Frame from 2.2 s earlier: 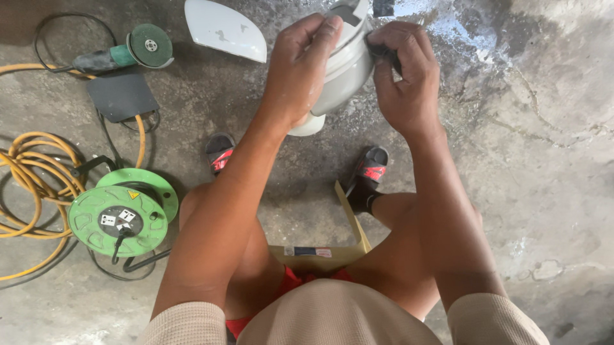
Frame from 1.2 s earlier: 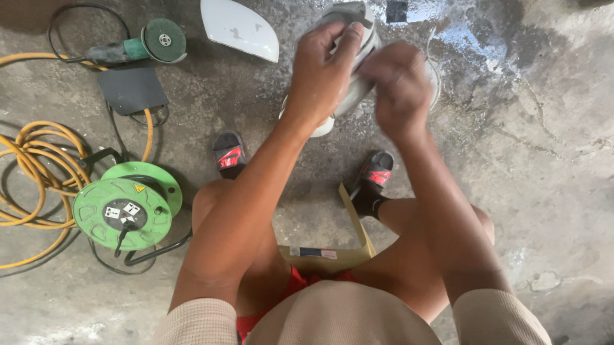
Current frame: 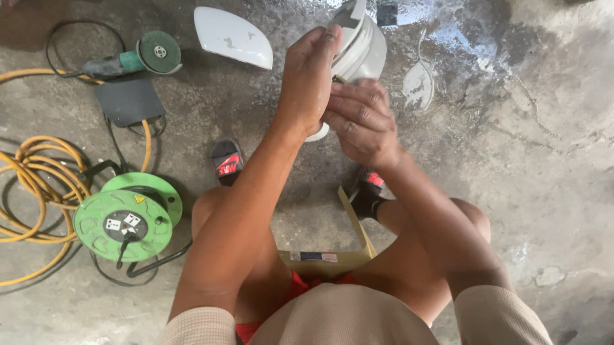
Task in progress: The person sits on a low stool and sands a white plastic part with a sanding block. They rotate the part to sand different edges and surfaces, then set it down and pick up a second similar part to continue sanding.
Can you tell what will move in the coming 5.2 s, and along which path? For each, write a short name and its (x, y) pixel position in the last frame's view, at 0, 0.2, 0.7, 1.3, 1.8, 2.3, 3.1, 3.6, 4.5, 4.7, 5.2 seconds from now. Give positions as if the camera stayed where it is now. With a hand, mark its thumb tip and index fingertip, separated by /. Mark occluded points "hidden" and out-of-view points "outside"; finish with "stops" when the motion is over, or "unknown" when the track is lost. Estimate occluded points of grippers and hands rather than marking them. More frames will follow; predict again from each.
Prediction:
grey-white plastic mirror housing: (355, 54) (357, 62) (364, 39) (356, 59) (329, 37) (286, 43) (346, 102) (315, 116) (207, 53) (207, 47) (238, 27)
worn folded sandpaper pad: hidden hidden hidden hidden (420, 25) outside hidden hidden hidden hidden hidden
left hand: (336, 30)/(348, 50) (351, 35)/(362, 55) (352, 29)/(351, 55) (352, 38)/(354, 64) (293, 2)/(308, 32) outside/(265, 13) (293, 124)/(282, 113) (277, 119)/(259, 94) (207, 80)/(203, 71) (211, 78)/(207, 84) (238, 60)/(233, 71)
right hand: (339, 106)/(329, 108) (377, 68)/(366, 67) (357, 95)/(345, 102) (382, 62)/(367, 58) (427, 33)/(436, 18) outside (368, 104)/(341, 91) (348, 99)/(336, 97) (310, 116)/(308, 114) (287, 119)/(303, 102) (283, 115)/(288, 102)

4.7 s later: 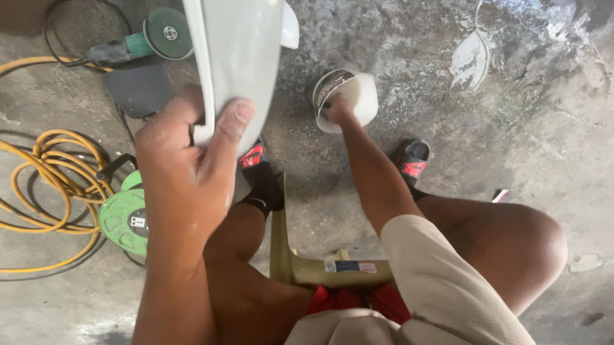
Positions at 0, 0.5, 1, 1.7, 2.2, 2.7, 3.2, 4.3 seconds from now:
grey-white plastic mirror housing: (238, 58) (280, 30) (280, 48) (268, 43) (326, 71) (354, 99) (359, 94) (358, 89)
small black and yellow sandpaper scrap: (327, 103) (326, 109) (373, 80) (433, 34) outside stops
left hand: (246, 102)/(238, 104) (281, 76)/(271, 86) (277, 63)/(272, 68) (257, 45)/(253, 66) (293, 34)/(298, 58) (332, 66)/(307, 43) (342, 61)/(312, 38) (147, 139)/(144, 142)
right hand: (315, 106)/(332, 84) (310, 102)/(315, 85) (387, 84)/(387, 79) (426, 31)/(426, 28) (399, 73)/(348, 68) (387, 63)/(380, 62) (380, 64)/(391, 57) (339, 94)/(362, 55)

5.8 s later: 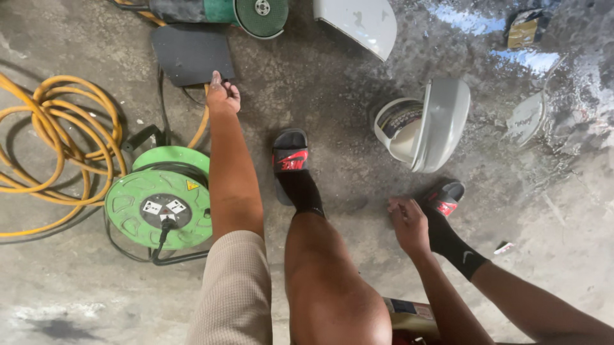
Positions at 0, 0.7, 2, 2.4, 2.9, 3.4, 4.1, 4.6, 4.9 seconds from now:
large dark sandpaper sheet: (193, 55) outside outside outside outside outside outside outside outside
left hand: (207, 54)/(215, 63) (418, 209)/(455, 189) (606, 185)/outside outside outside outside outside/(611, 122) outside outside/(587, 84)
right hand: (394, 205)/(392, 199) (549, 235)/outside (576, 170)/outside (574, 175)/outside (604, 203)/outside (588, 182)/outside (604, 150)/outside outside outside

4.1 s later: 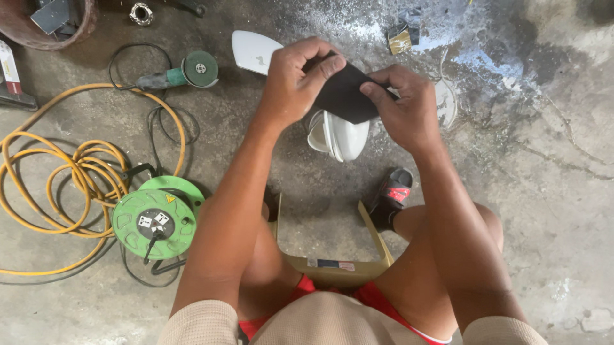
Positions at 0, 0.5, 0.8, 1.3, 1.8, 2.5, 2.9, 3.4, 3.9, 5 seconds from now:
large dark sandpaper sheet: (343, 93) (336, 83) (341, 85) (357, 105) (350, 91) (336, 128) (339, 132) (345, 133) (350, 130) (346, 128)
left hand: (346, 64)/(340, 67) (323, 53)/(324, 52) (318, 37)/(319, 51) (345, 88)/(351, 43) (335, 84)/(322, 70) (342, 97)/(340, 86) (351, 102)/(338, 97) (360, 74)/(354, 77) (350, 134)/(338, 111) (345, 134)/(338, 116)
right hand: (365, 87)/(369, 78) (378, 78)/(378, 76) (396, 63)/(397, 67) (403, 97)/(355, 88) (365, 89)/(371, 74) (353, 94)/(356, 83) (354, 99)/(359, 96) (374, 70)/(373, 75) (358, 106)/(364, 86) (362, 121)/(360, 107)

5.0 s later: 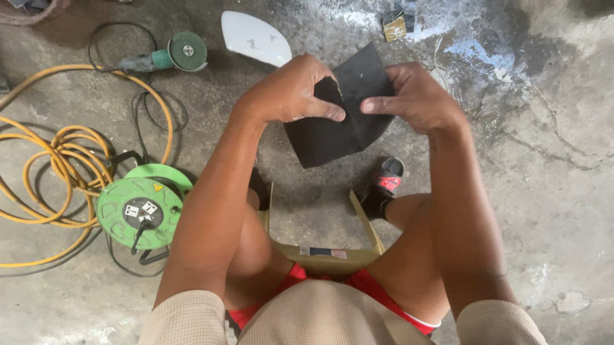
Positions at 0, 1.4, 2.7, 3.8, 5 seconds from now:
grey-white plastic mirror housing: (343, 131) (343, 131) (335, 72) (238, 41) (207, 30)
large dark sandpaper sheet: (341, 115) (163, 108) (164, 97) stops
black sandpaper strip with yellow backing: hidden (397, 55) (450, 44) hidden hidden
left hand: (341, 121)/(335, 102) (148, 92)/(133, 94) (295, 54)/(291, 55) (228, 76)/(230, 72) (213, 48)/(227, 49)
right hand: (359, 108)/(357, 93) (402, 51)/(401, 37) (481, 20)/(463, 36) (308, 104)/(315, 103) (308, 115)/(316, 111)

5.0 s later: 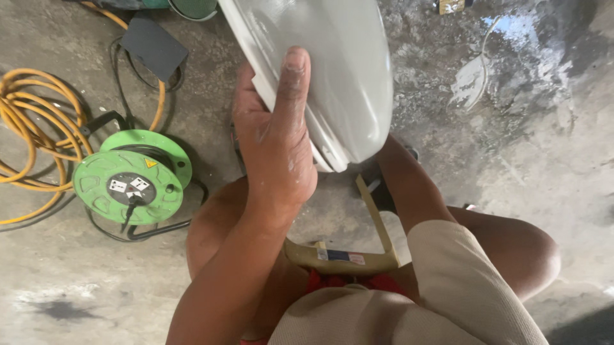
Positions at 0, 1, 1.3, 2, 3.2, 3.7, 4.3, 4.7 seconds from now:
grey-white plastic mirror housing: (321, 72) (371, 53) (377, 64) (413, 107) (467, 138) (473, 150) (439, 122) (432, 131)
black sandpaper strip with yellow backing: hidden hidden (388, 104) (402, 99) (505, 58) (529, 96) (450, 96) (450, 102)
left hand: (290, 63)/(293, 48) (331, 67)/(328, 50) (325, 35)/(331, 26) (373, 17)/(390, 24) (478, 65)/(475, 45) (461, 59)/(459, 27) (419, 15)/(427, 40) (424, 20)/(431, 40)
right hand: (332, 94)/(340, 87) (311, 75)/(319, 70) (386, 105)/(388, 101) (400, 99)/(396, 79) (488, 74)/(518, 62) (503, 98)/(539, 78) (460, 115)/(451, 88) (457, 117)/(448, 84)

